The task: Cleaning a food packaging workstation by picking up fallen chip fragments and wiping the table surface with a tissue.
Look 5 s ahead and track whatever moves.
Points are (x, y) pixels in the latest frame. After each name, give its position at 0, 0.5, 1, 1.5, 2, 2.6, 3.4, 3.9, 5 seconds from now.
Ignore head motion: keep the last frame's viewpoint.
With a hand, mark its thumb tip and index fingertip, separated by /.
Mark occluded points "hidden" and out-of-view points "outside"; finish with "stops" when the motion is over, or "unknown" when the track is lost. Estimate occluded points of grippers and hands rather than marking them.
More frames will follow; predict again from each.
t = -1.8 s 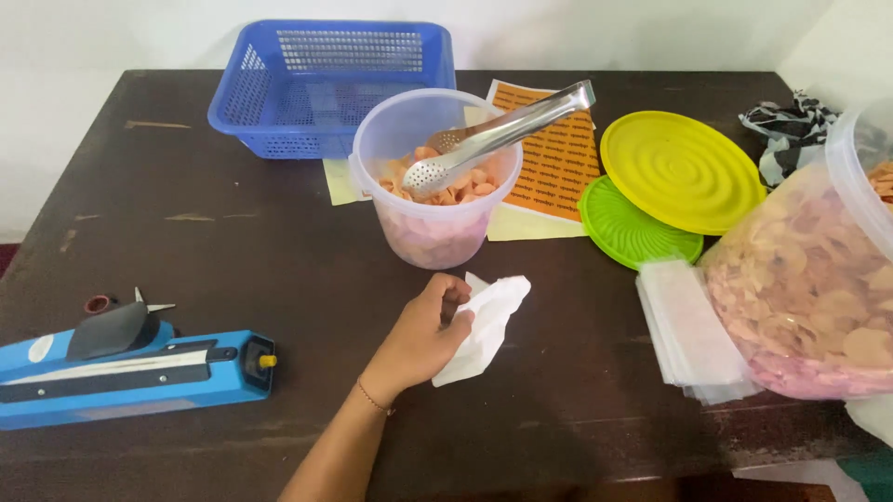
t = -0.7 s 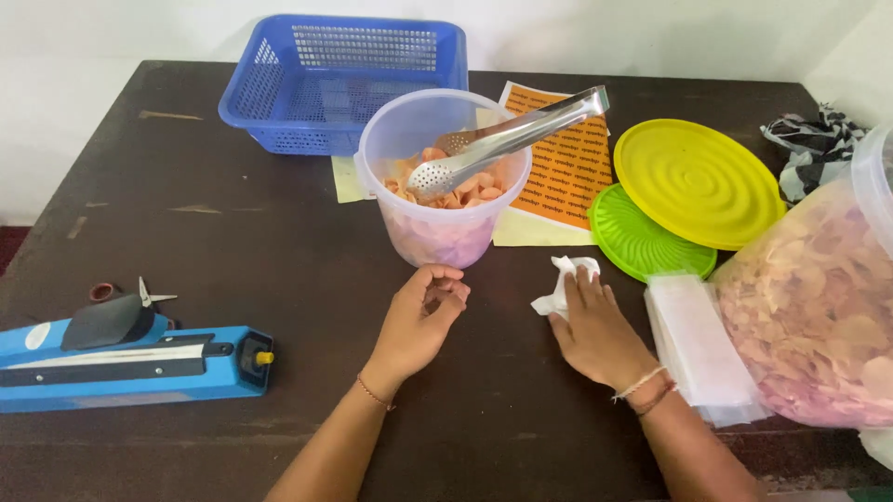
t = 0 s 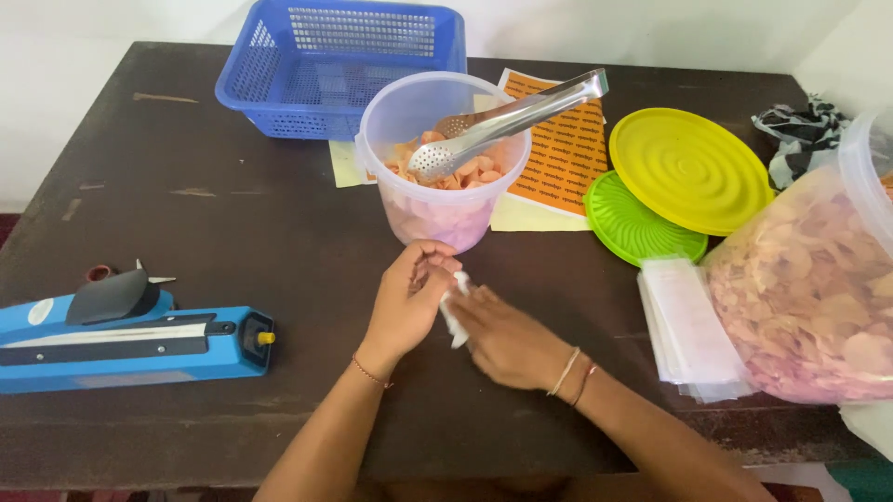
white paper tissue: (456, 308) (579, 245) (456, 302) (471, 259) (528, 266) (509, 310) (588, 284) (508, 343) (487, 249)
left hand: (448, 272)/(454, 256) (437, 265)/(447, 253) (433, 262)/(444, 254) (435, 261)/(448, 258) (431, 257)/(445, 258) (433, 259)/(446, 257) (434, 256)/(448, 261) (436, 261)/(450, 261) (415, 252)/(430, 253)
right hand: (472, 345)/(448, 308) (584, 279)/(568, 245) (486, 321)/(457, 291) (480, 285)/(461, 260) (558, 291)/(536, 267) (530, 333)/(521, 330) (607, 310)/(591, 299) (540, 357)/(525, 350) (492, 275)/(485, 263)

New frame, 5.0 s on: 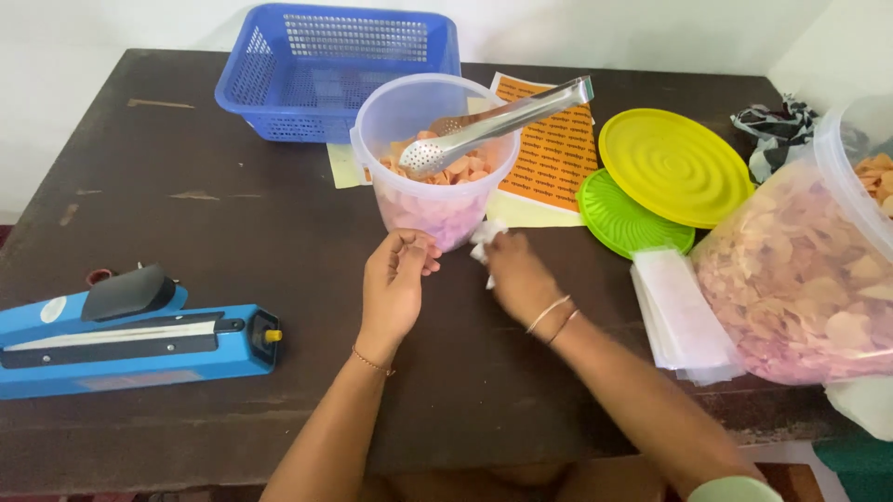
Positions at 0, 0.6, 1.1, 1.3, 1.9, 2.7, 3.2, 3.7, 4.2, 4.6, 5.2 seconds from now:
white paper tissue: (486, 244) (570, 275) (449, 386) (591, 360) (408, 390) (441, 266) (376, 379) (369, 374) (472, 257) (441, 375) (521, 249)
left hand: (420, 244)/(434, 245) (427, 247)/(441, 253) (428, 246)/(442, 253) (432, 249)/(446, 254) (380, 228)/(397, 231) (367, 224)/(384, 229) (351, 220)/(371, 223) (355, 221)/(374, 224) (365, 225)/(383, 229) (414, 238)/(452, 238) (430, 243)/(476, 241)
right hand: (491, 269)/(484, 258) (587, 305)/(564, 283) (486, 413)/(454, 394) (596, 394)/(587, 355) (425, 435)/(400, 404) (452, 276)/(439, 268) (390, 365)/(377, 374) (417, 388)/(390, 396) (484, 276)/(471, 267) (468, 369)/(444, 371) (533, 267)/(525, 249)

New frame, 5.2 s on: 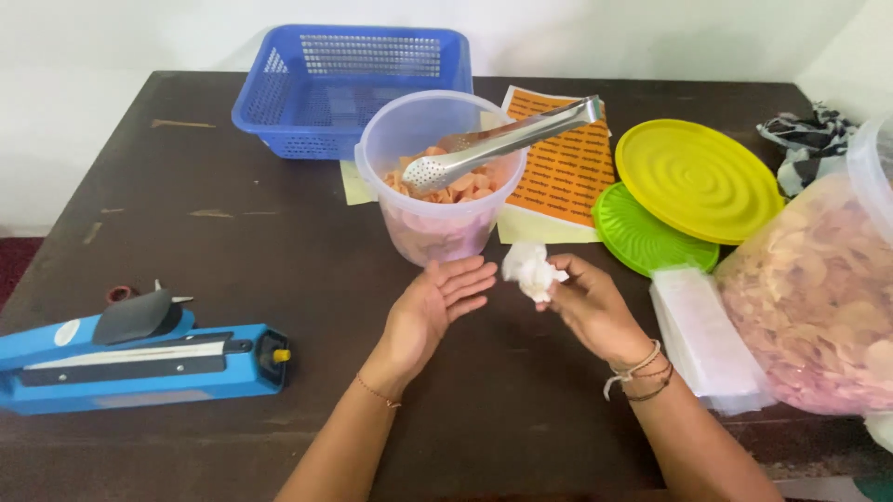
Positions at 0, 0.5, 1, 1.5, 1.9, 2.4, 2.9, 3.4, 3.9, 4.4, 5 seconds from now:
white paper tissue: (532, 271) (513, 310) (511, 301) (529, 280) (465, 402) (485, 358) (505, 314) (483, 301) (302, 240) (291, 264) (291, 264)
left hand: (437, 266)/(485, 262) (512, 314)/(523, 291) (515, 314)/(514, 293) (478, 293)/(494, 276) (462, 289)/(482, 285) (474, 293)/(494, 283) (506, 318)/(517, 279) (466, 295)/(494, 278) (329, 251)/(303, 227) (408, 264)/(355, 217) (455, 265)/(366, 202)
right hand: (545, 289)/(536, 271) (536, 311)/(522, 301) (507, 323)/(513, 298) (543, 283)/(536, 283) (470, 394)/(462, 392) (478, 316)/(469, 314) (508, 315)/(502, 303) (517, 309)/(518, 298) (601, 278)/(623, 263) (679, 368)/(693, 340) (698, 355)/(696, 350)

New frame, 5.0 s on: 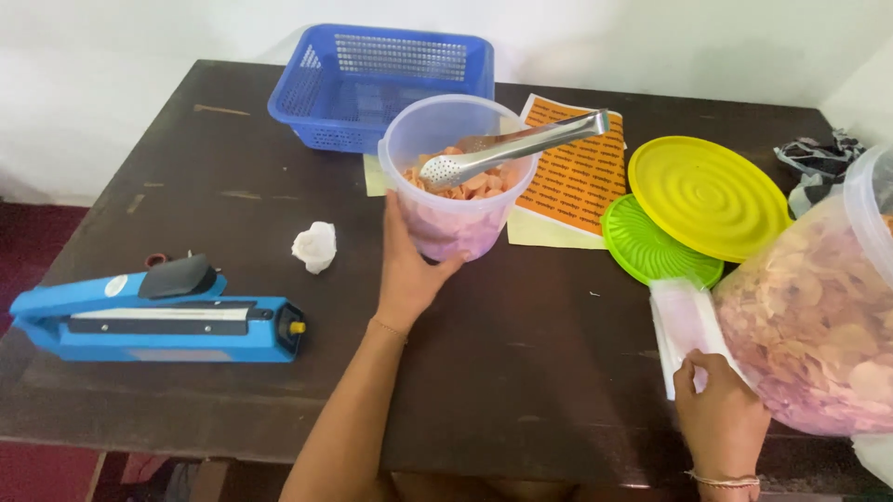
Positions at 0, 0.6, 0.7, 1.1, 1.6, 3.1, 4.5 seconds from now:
small scissors with red and black handles: (188, 259) (188, 259) (188, 259) (188, 259) (188, 259) (188, 259) (257, 282)
left hand: (466, 257)/(388, 192) (474, 255)/(379, 193) (480, 248)/(377, 186) (482, 247)/(388, 179) (411, 343)/(394, 306) (281, 355)/(220, 354) (310, 285)/(301, 275)
right hand: (696, 366)/(694, 361) (698, 368)/(694, 361) (698, 365)/(696, 363) (695, 363)/(708, 361) (698, 355)/(693, 364) (471, 355)/(467, 344) (475, 361)/(471, 350)

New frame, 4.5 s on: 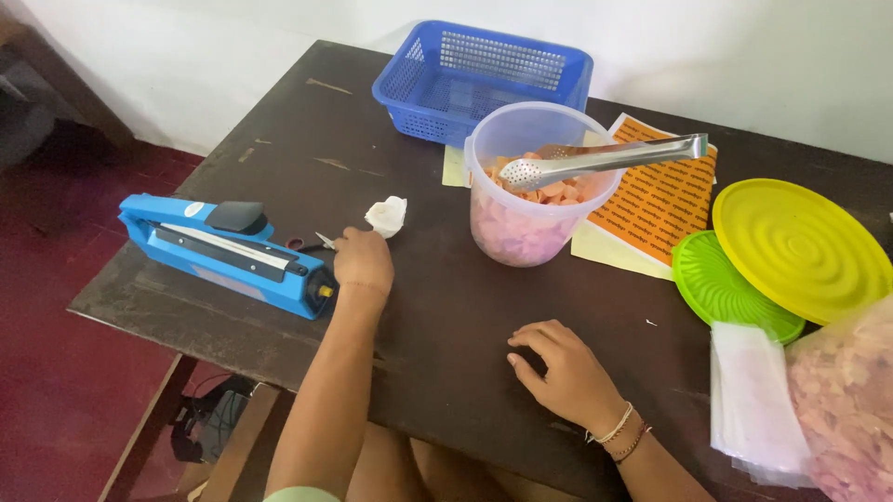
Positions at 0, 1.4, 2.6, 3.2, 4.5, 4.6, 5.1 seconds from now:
small clear bucket of chips with tongs: (539, 187) (539, 187) (536, 196) (537, 194) (543, 207) stops
small scissors with red and black handles: (328, 244) (573, 295) hidden hidden hidden hidden hidden
left hand: (372, 257)/(366, 247) (543, 304)/(555, 281) (490, 249)/(473, 220) (486, 252)/(478, 228) (496, 253)/(489, 230) (498, 254)/(491, 226) (482, 242)/(477, 201)
right hand: (513, 357)/(511, 346) (554, 303)/(541, 310) (585, 220)/(593, 214) (591, 221)/(598, 217) (615, 214)/(600, 216) (603, 214)/(587, 215) (659, 202)/(629, 196)

